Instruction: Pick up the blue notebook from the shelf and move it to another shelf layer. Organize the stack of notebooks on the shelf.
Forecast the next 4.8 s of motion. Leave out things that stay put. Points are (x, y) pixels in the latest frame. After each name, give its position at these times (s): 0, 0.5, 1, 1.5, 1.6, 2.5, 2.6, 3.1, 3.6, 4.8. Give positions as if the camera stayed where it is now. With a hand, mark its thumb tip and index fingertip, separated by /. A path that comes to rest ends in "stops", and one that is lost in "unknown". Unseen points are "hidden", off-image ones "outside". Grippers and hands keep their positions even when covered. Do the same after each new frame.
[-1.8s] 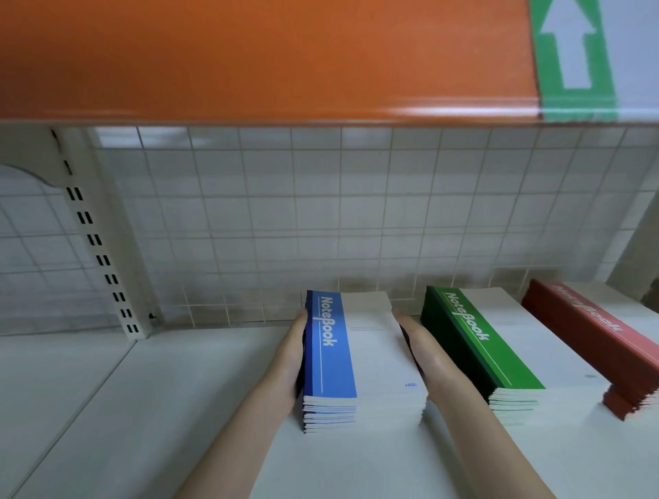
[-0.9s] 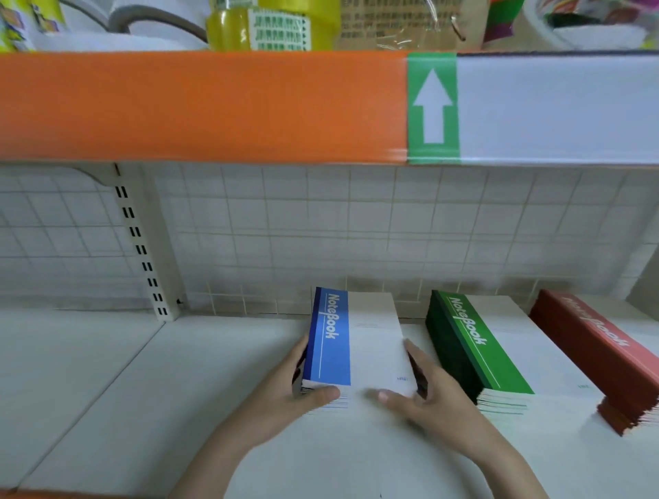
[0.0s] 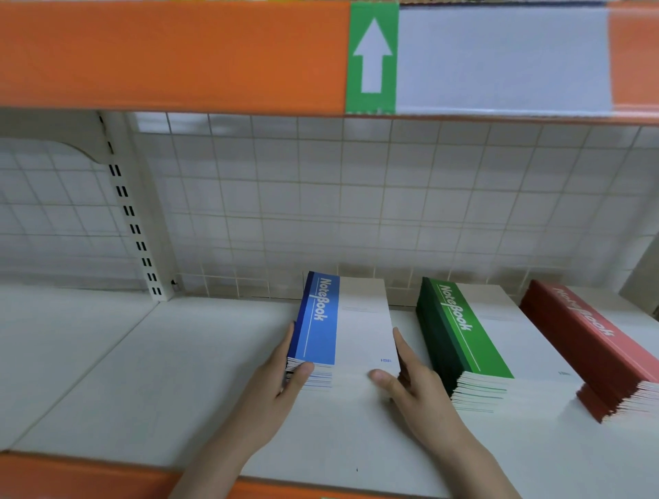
stack of blue and white notebooks: (344, 329) (344, 328) (345, 328) (346, 329) (346, 330) (347, 330) (347, 330) (346, 330) (347, 331) (321, 328)
left hand: (309, 360)/(300, 316) (309, 370)/(305, 329) (311, 372)/(310, 332) (311, 374)/(310, 341) (314, 390)/(311, 346) (282, 309)/(299, 322) (288, 287)/(317, 310) (306, 301)/(318, 317) (305, 303)/(316, 311) (393, 289)/(407, 262)
right hand: (371, 368)/(381, 320) (369, 380)/(369, 339) (368, 384)/(372, 341) (365, 385)/(366, 359) (361, 395)/(367, 361) (398, 315)/(378, 319) (398, 303)/(371, 314) (383, 304)/(367, 318) (385, 305)/(365, 314) (478, 272)/(473, 253)

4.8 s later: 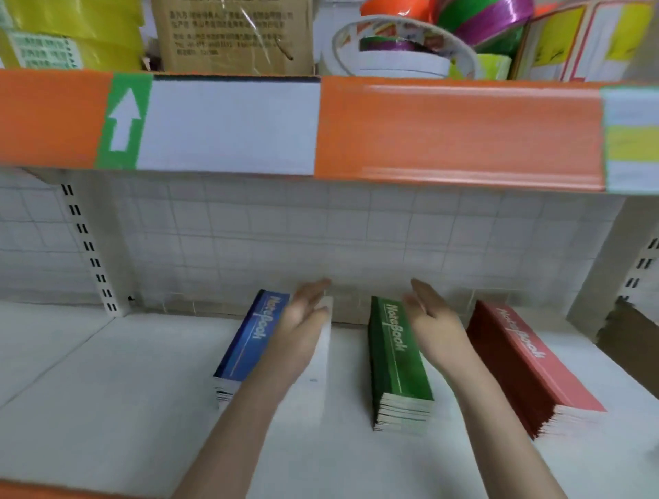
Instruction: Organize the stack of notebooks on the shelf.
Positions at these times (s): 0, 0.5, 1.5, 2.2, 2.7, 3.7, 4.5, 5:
stack of green and white notebooks: (414, 358) (429, 359) (422, 357) (434, 358) (432, 359) (425, 358) stops
left hand: (323, 309)/(335, 283) (387, 327)/(408, 351) (379, 319)/(403, 346) (427, 405)/(401, 337) (421, 405)/(396, 336) (404, 423)/(386, 363) (396, 432)/(384, 365) (399, 428)/(384, 357)
right hand: (406, 293)/(408, 274) (459, 327)/(454, 335) (452, 327)/(437, 328) (451, 411)/(467, 385) (451, 412)/(476, 384) (459, 429)/(468, 396) (466, 430)/(460, 391) (464, 433)/(463, 397)

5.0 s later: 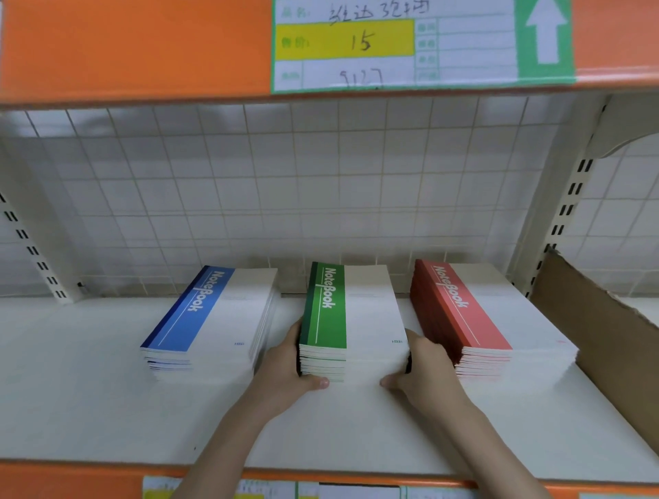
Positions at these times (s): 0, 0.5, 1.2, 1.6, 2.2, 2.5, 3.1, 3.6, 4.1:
left hand: (327, 383)/(316, 319) (310, 324)/(327, 335) (368, 325)/(363, 290) (468, 297)/(466, 280) (445, 297)/(466, 316) (440, 298)/(465, 316) (478, 294)/(453, 287) (466, 318)/(451, 283) (517, 362)/(460, 284)
right hand: (386, 382)/(389, 350) (369, 343)/(375, 324) (459, 296)/(439, 281) (547, 293)/(533, 296) (548, 297)/(522, 311) (532, 297)/(512, 309) (544, 306)/(527, 286) (538, 302)/(523, 296) (522, 368)/(510, 301)

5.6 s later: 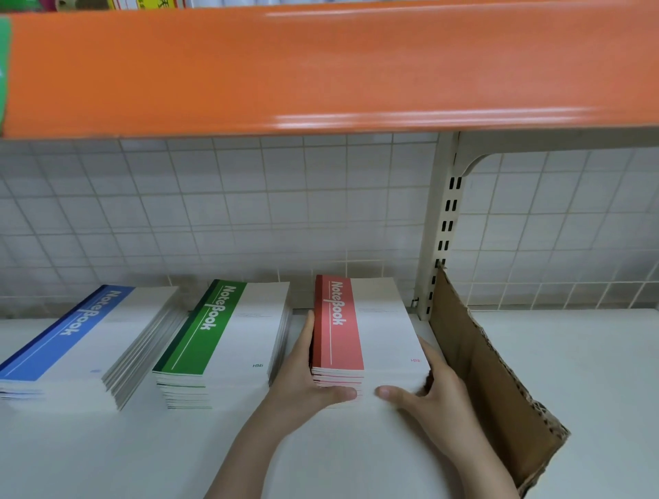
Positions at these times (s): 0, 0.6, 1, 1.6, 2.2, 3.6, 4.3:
left hand: (355, 396)/(317, 309) (354, 405)/(313, 310) (350, 400)/(311, 312) (346, 407)/(315, 319) (345, 411)/(316, 323) (353, 389)/(309, 308) (319, 347)/(311, 322)
right hand: (378, 393)/(394, 338) (380, 403)/(392, 350) (383, 401)/(390, 356) (384, 396)/(388, 365) (385, 408)/(390, 368) (379, 379)/(387, 352) (414, 352)/(388, 343)

